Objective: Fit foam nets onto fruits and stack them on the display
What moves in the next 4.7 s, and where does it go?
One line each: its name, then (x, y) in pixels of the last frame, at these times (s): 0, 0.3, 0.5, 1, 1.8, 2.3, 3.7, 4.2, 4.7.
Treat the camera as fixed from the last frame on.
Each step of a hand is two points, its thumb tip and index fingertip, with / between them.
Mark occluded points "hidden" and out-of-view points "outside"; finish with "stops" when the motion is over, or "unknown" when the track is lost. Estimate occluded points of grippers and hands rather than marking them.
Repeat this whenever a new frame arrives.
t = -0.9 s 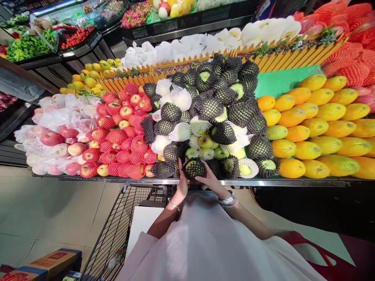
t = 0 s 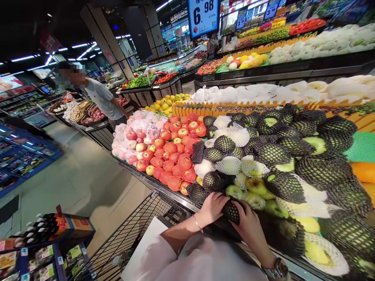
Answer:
black foam net sleeve: (198, 151) (198, 151) (198, 151) (198, 151) (200, 147) (233, 214) (238, 217) (241, 222) (234, 185)
left hand: (226, 216)/(229, 198) (224, 216)/(233, 198) (228, 216)/(232, 198) (230, 217)/(234, 198) (200, 152)/(198, 149) (224, 205)/(226, 198) (224, 204)/(221, 208) (221, 209)/(224, 207) (238, 215)/(243, 205)
right hand: (236, 217)/(233, 203) (234, 219)/(232, 202) (232, 219)/(231, 199) (243, 216)/(235, 200) (239, 220)/(233, 206) (271, 219)/(261, 220) (240, 228)/(232, 217) (253, 231)/(248, 218) (247, 232)/(239, 214)

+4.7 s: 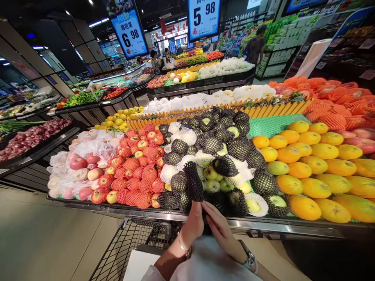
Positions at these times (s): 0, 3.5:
black foam net sleeve: (194, 182) (270, 215)
left hand: (200, 207)/(205, 195) (211, 190)/(212, 186)
right hand: (209, 219)/(200, 206) (251, 206)/(253, 190)

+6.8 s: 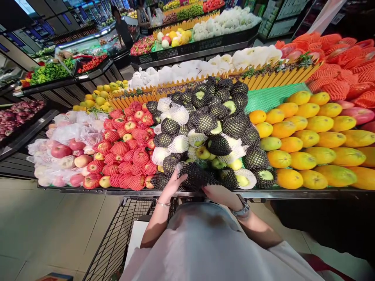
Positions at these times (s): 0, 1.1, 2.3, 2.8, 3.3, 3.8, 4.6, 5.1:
black foam net sleeve: (198, 176) (192, 177) (202, 178) (200, 176) (207, 164) (212, 164) (209, 162) (208, 165)
green apple: (189, 175) (190, 177) (200, 178) (199, 176) (207, 164) (212, 164) (209, 162) (208, 165)
left hand: (187, 173)/(185, 163) (184, 180)/(176, 167) (186, 179)/(194, 174) (186, 176)/(188, 170) (206, 172)/(204, 154) (207, 170)/(214, 165) (201, 174)/(210, 163) (203, 175)/(211, 163)
right hand: (202, 188)/(196, 190) (192, 184)/(189, 171) (193, 188)/(189, 182) (223, 181)/(218, 166) (214, 176)/(213, 161) (217, 163)/(211, 157) (205, 152)/(198, 151) (207, 153)/(200, 150)

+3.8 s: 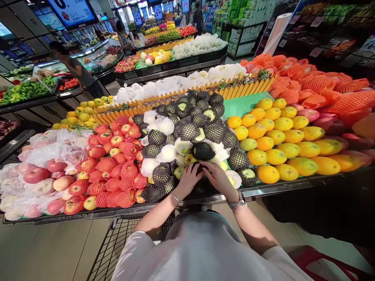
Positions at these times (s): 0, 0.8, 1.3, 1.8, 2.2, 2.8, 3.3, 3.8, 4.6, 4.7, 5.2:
black foam net sleeve: (199, 169) (196, 168) (196, 172) (195, 172) (199, 169) (198, 174) (201, 171) (203, 170) (207, 168) stops
green apple: (199, 169) (196, 168) (196, 172) (195, 172) (199, 169) (198, 174) (201, 171) (203, 170) (207, 168) stops
green apple in black foam net: (203, 151) (203, 151) (203, 151) (203, 151) (203, 151) (203, 151) (204, 150) (191, 164) (179, 166) stops
left hand: (197, 176)/(203, 170) (191, 181)/(198, 170) (193, 182)/(199, 169) (195, 182)/(194, 167) (198, 177)/(195, 167) (200, 177)/(195, 168) (204, 180)/(202, 166) (163, 181)/(154, 171) (183, 184)/(184, 172) (182, 186)/(185, 176) (158, 167)/(159, 160)
right hand: (203, 168)/(198, 163) (193, 159)/(186, 159) (194, 159)/(187, 157) (196, 160)/(189, 155) (196, 158)/(191, 156) (194, 170)/(189, 162) (202, 155)/(204, 139) (190, 171)/(191, 155) (187, 140)/(181, 123) (188, 141)/(184, 125) (202, 178)/(196, 163)

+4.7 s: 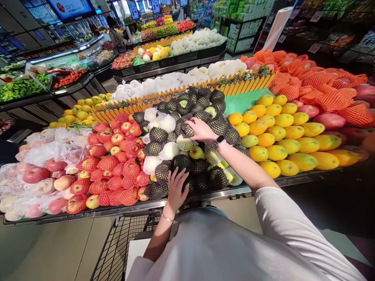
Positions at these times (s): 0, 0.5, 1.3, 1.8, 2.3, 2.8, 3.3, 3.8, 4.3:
green apple in black foam net: (188, 129) (200, 132) stops
green apple in black foam net: (158, 135) (158, 135) (158, 134) (158, 135) (207, 145) (212, 146) (211, 146) stops
green apple in black foam net: (240, 156) (240, 156) (228, 128) (234, 159) (234, 159) (239, 160) (233, 154) (237, 158) (241, 158)
left hand: (186, 184)/(189, 173) (162, 166)/(162, 158) (166, 140)/(156, 127) (165, 139)/(156, 128) (207, 152)/(209, 135) (215, 154)/(213, 142) (217, 151)/(212, 137) (173, 164)/(167, 151) (157, 172)/(154, 164)
right hand: (191, 139)/(186, 123) (205, 175)/(199, 161) (221, 134)/(233, 120) (230, 163)/(237, 150) (232, 159)/(239, 148) (241, 172)/(254, 163) (229, 157)/(233, 148) (236, 164)/(242, 152) (252, 170)/(258, 156)

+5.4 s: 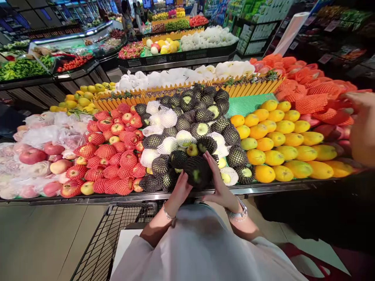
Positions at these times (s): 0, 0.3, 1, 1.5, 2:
black foam net sleeve: (197, 172) (192, 171) (188, 170) (184, 167) (200, 170)
green apple: (197, 174) (188, 174) (184, 171) (181, 168) (201, 173)
left hand: (188, 172)/(192, 165) (176, 164)/(187, 163) (180, 167)/(189, 164) (176, 164)/(185, 162) unknown
right hand: (202, 192)/(207, 157) (208, 163)/(199, 160) (203, 167)/(203, 162) (200, 166)/(199, 158) (221, 175)/(208, 165)

